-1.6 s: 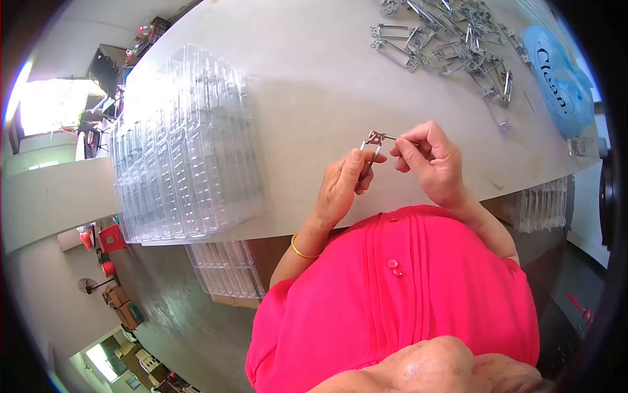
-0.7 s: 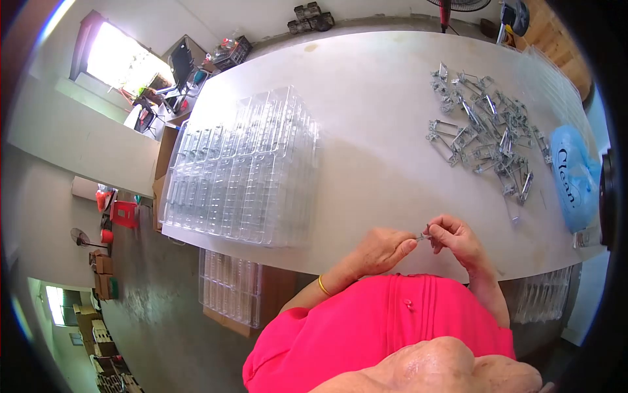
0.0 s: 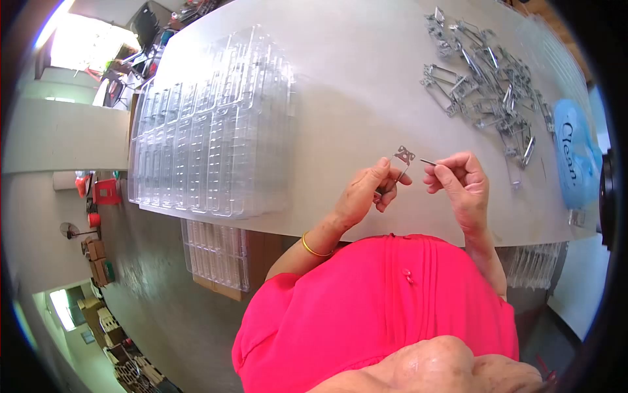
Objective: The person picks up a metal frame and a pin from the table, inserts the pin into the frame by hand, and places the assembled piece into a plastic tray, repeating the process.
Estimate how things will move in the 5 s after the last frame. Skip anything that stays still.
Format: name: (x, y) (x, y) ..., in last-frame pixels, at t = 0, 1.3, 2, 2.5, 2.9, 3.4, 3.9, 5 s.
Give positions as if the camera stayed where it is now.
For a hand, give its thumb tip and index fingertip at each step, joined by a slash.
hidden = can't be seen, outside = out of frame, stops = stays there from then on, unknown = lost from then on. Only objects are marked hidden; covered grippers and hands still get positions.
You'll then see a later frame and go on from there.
metal frame with two rods: (394, 171) (396, 173) (390, 182) (359, 214) (153, 206) (158, 178) (159, 173) (161, 142)
thin metal pin: (430, 163) (445, 172) (453, 168) (447, 165) stops
left hand: (384, 159)/(407, 186) (397, 180)/(390, 162) (376, 191)/(372, 190) (331, 246)/(327, 238) (154, 194)/(153, 192) (163, 177)/(164, 177) (170, 177)/(170, 176) (363, 196)/(361, 183)
right hand: (442, 167)/(443, 166) (451, 178)/(452, 186) (458, 172)/(459, 182) (452, 168)/(454, 177) (449, 165)/(450, 173) (448, 167)/(449, 174) stops

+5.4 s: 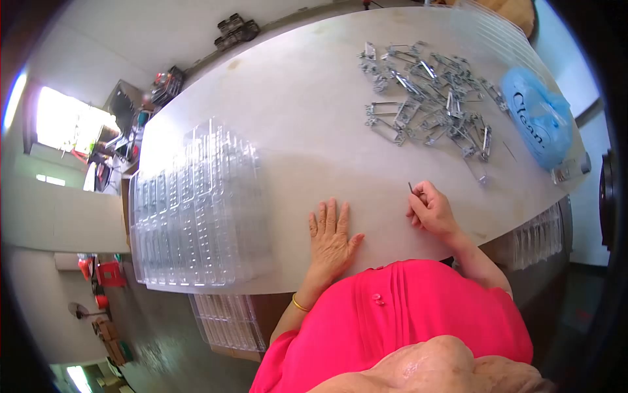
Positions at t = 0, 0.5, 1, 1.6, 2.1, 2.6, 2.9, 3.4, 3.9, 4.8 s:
thin metal pin: (411, 189) (412, 188) (427, 169) (468, 135) (442, 117) (437, 118) (436, 118) (426, 118) (398, 217) (412, 210)
metal frame with two rods: hidden hidden hidden hidden hidden hidden hidden (444, 125) (382, 199) (375, 204)
right hand: (413, 196)/(415, 197) (414, 198)/(415, 200) (427, 178)/(432, 178) (467, 138)/(473, 140) (444, 121)/(452, 121) (439, 121)/(446, 118) (439, 121)/(445, 118) (429, 121)/(438, 119) (405, 217)/(408, 215) (414, 218)/(415, 211)

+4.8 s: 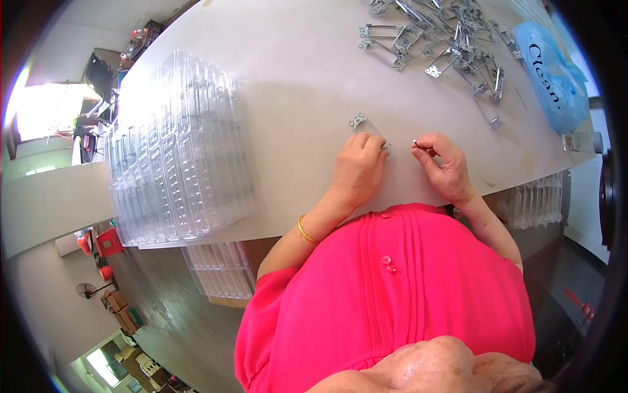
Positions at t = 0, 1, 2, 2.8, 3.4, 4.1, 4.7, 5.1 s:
thin metal pin: (416, 144) (414, 115) (386, 131) (385, 130) (411, 119) (387, 135) (393, 141) (392, 141)
metal frame with two rods: (371, 135) (387, 140) (370, 143) (378, 143) (377, 156) (366, 145) (379, 147) (391, 166)
left hand: (386, 152)/(383, 145) (381, 149)/(390, 143) (363, 144)/(368, 149) (370, 157)/(370, 157) (366, 158)/(374, 162) (357, 150)/(365, 152) (366, 160)/(372, 161) (378, 175)/(378, 176)
right hand: (417, 153)/(419, 146) (411, 123)/(413, 121) (397, 138)/(393, 138) (391, 139)/(385, 136) (412, 112)/(409, 120) (394, 138)/(394, 145) (398, 129)/(388, 137) (398, 139)/(399, 147)

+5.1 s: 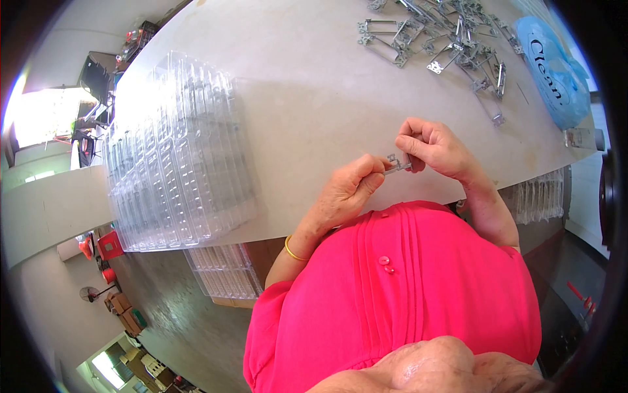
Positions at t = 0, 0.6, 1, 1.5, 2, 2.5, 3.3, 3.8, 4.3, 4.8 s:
thin metal pin: (395, 141) (394, 140) (385, 144) (389, 142) (397, 130) (389, 136) (376, 142) (380, 150) (389, 152) (389, 134)
metal frame with two rods: (394, 166) (374, 157) (375, 152) (362, 143) (371, 164) (358, 148) (360, 152) (375, 164) (377, 178) (353, 164)
left hand: (381, 175)/(381, 177) (363, 153)/(371, 159) (367, 158)/(373, 160) (356, 152)/(363, 155) (354, 151)/(369, 146) (352, 157)/(360, 128) (357, 155)/(367, 150) (372, 174)/(372, 160) (383, 189)/(376, 171) (337, 151)/(369, 154)
right hand: (401, 138)/(402, 147) (409, 135)/(414, 131) (396, 144)/(402, 144) (399, 151)/(399, 156) (398, 141)/(402, 138) (394, 143)/(394, 142) (389, 150)/(389, 153) (387, 163)/(380, 153) (391, 154)/(393, 152) (404, 138)/(408, 131)

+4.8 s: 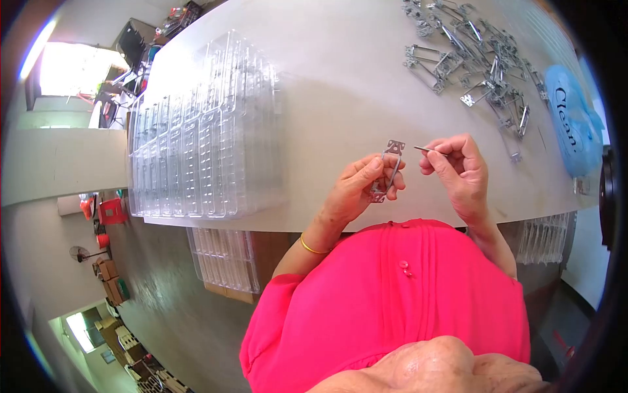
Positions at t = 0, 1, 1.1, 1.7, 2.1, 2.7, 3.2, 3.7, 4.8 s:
thin metal pin: (424, 149) (411, 155) (411, 156) (433, 157) (415, 154) (405, 158) (411, 166) (421, 150) (429, 146)
metal frame with two rods: (387, 171) (400, 175) (400, 175) (401, 190) (393, 175) (396, 172) (391, 167) (400, 174) (404, 169)
left hand: (376, 156)/(402, 165) (405, 185)/(408, 168) (404, 183)/(407, 170) (410, 197)/(413, 187) (386, 162)/(405, 167) (403, 179)/(407, 168) (397, 176)/(396, 161) (407, 183)/(401, 160) (389, 180)/(387, 175)
right hand: (437, 156)/(441, 150) (426, 151)/(424, 176) (425, 152)/(425, 176) (430, 143)/(432, 148) (431, 158)/(436, 156) (419, 166)/(418, 167) (421, 176)/(418, 179) (424, 162)/(426, 159) (432, 154)/(432, 153)

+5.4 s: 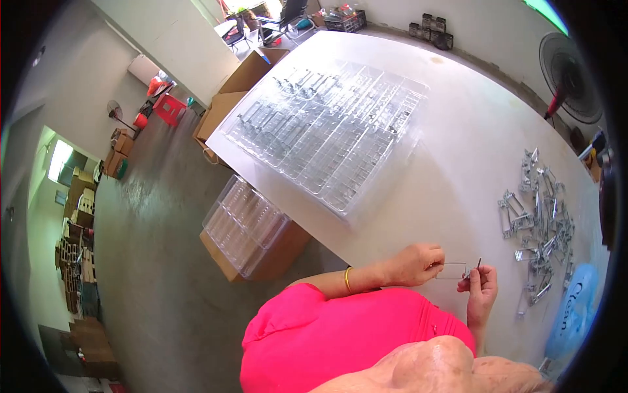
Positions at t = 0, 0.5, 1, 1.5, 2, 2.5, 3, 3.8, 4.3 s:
thin metal pin: (479, 264) (482, 271) (479, 273) (478, 276) (477, 279) (477, 279) (477, 278) (479, 278) (482, 280)
metal frame with two rods: (451, 271) (448, 262) (451, 279) (352, 139) (328, 77) (334, 81) (334, 87) stops
left hand: (441, 269)/(439, 267) (437, 260)/(433, 258) (435, 279)/(431, 276) (324, 157)/(326, 160) (323, 73)/(314, 74) (326, 81)/(325, 81) (328, 85)/(327, 84) (327, 77)/(325, 79) (415, 284)/(416, 279)

